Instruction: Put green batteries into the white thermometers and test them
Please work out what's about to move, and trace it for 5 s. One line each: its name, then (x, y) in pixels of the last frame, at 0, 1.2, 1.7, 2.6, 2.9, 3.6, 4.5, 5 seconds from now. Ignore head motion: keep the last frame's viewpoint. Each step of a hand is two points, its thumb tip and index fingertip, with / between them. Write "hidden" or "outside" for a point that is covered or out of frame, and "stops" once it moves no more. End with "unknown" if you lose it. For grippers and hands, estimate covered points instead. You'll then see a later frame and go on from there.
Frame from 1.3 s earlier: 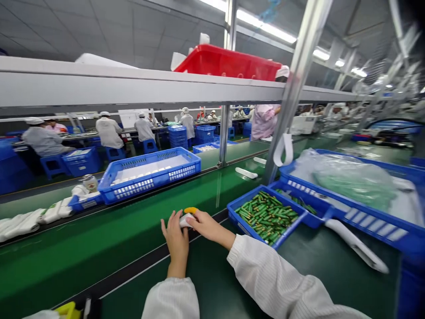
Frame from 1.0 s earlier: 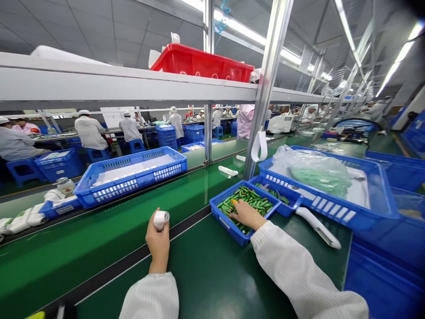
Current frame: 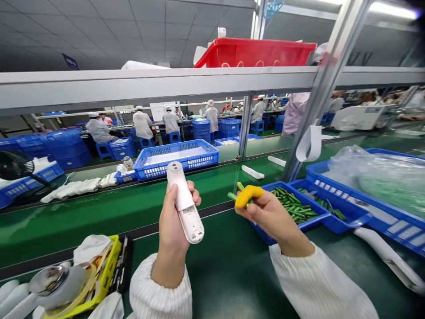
white thermometer: (184, 202) (191, 200) (192, 195) (192, 190) (181, 200) (70, 229) stops
white thermometer: (252, 172) (252, 172) (252, 172) (252, 172) (252, 172) (252, 172) (200, 203) (181, 216)
green battery: (232, 196) (207, 215) (213, 205) hidden hidden hidden hidden hidden
green battery: (242, 188) (224, 210) (216, 203) hidden hidden hidden hidden hidden
green battery: hidden hidden hidden hidden hidden hidden (262, 184) (204, 247)
green battery: hidden hidden hidden hidden hidden hidden (266, 195) (220, 238)
left hand: (178, 182)/(183, 183) (174, 186)/(191, 183) (182, 187)/(180, 179) (185, 183)/(191, 178) (178, 194)/(180, 195) (207, 194)/(205, 183) (179, 180)/(171, 171) (165, 185)/(169, 169)
right hand: (250, 208)/(239, 209) (222, 202)/(215, 206) (202, 217)/(201, 195) (201, 219)/(204, 221) (259, 206)/(257, 204) (251, 213)/(253, 213) (282, 183)/(266, 191) (196, 257)/(203, 251)

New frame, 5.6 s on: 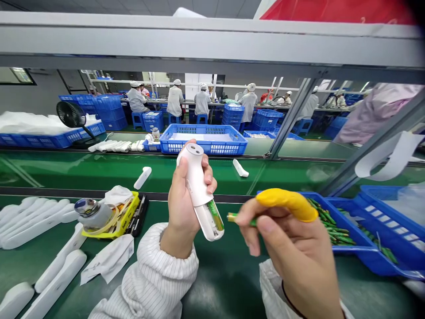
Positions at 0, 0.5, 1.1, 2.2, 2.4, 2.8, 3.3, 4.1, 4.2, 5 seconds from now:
white thermometer: (201, 191) (203, 190) (195, 183) (196, 166) (186, 177) (178, 173) (160, 177) stops
white thermometer: (240, 167) (240, 167) (240, 167) (240, 167) (240, 167) (240, 167) (194, 164) (201, 185) stops
green battery: (215, 214) (216, 213) (207, 206) hidden hidden hidden hidden hidden hidden hidden
green battery: (243, 220) (234, 212) (210, 204) hidden hidden hidden hidden hidden hidden hidden
green battery: hidden hidden hidden hidden hidden hidden hidden (277, 191) (256, 198) (219, 208)
green battery: hidden hidden hidden hidden hidden hidden hidden (307, 188) (289, 202) (239, 214)
left hand: (185, 154)/(193, 144) (184, 159)/(196, 151) (167, 158)/(182, 157) (192, 150)/(201, 155) (190, 168)/(190, 172) (179, 180)/(177, 172) (201, 175)/(199, 170) (181, 159)/(195, 155) (187, 159)/(203, 161) (190, 151)/(202, 147)
right hand: (257, 214)/(251, 202) (231, 214)/(232, 202) (200, 218)/(201, 193) (265, 190)/(260, 194) (274, 209)/(270, 203) (270, 217)/(264, 208) (267, 213)/(263, 208) (297, 175)/(278, 184) (271, 188)/(262, 196) (220, 217)/(218, 209)

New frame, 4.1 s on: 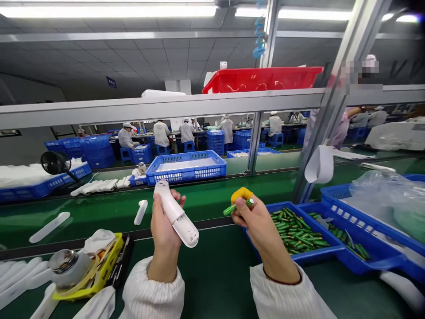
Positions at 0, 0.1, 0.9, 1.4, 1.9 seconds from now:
green battery: (230, 209) (211, 218) (185, 232) (192, 229) (196, 224)
green battery: (249, 203) (234, 217) (200, 235) (207, 226) (199, 222)
left hand: (156, 193)/(167, 188) (161, 193)/(172, 192) (159, 187)/(169, 182) (165, 191)/(176, 191) (164, 190)/(175, 189)
right hand: (236, 194)/(235, 203) (217, 208)/(219, 215) (182, 240)/(187, 234) (209, 212)/(206, 223) (185, 235)/(188, 213)

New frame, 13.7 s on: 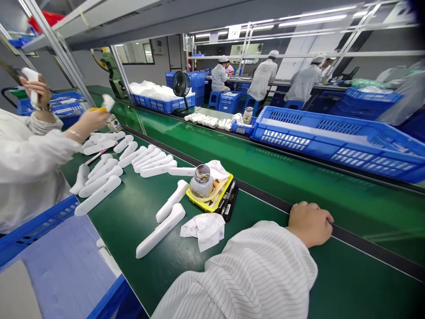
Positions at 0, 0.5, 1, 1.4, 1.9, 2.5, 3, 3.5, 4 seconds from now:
left hand: (328, 221)/(332, 222) (325, 219)/(333, 223) (324, 219)/(334, 224) (324, 219)/(333, 224) (353, 232)/(359, 234) (416, 222)/(399, 211) outside outside unknown

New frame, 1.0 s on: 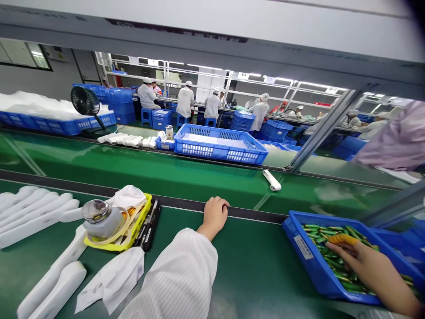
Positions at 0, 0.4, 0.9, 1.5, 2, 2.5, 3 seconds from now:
white thermometer: (271, 180) (271, 180) (271, 180) (261, 176) (317, 208) (277, 228) (300, 234)
green battery: hidden hidden hidden hidden hidden (301, 271) (280, 259)
left hand: (223, 206)/(229, 207) (223, 206)/(229, 207) (237, 208)/(241, 208) (261, 188)/(255, 185) (283, 188)/(260, 173) (232, 168)/(255, 162) (238, 167)/(281, 168)
right hand: (327, 242)/(335, 249) (329, 241)/(342, 252) (328, 242)/(323, 243) (335, 240)/(333, 253) (335, 233)/(327, 236) outside/(301, 302) (280, 267)/(266, 252)

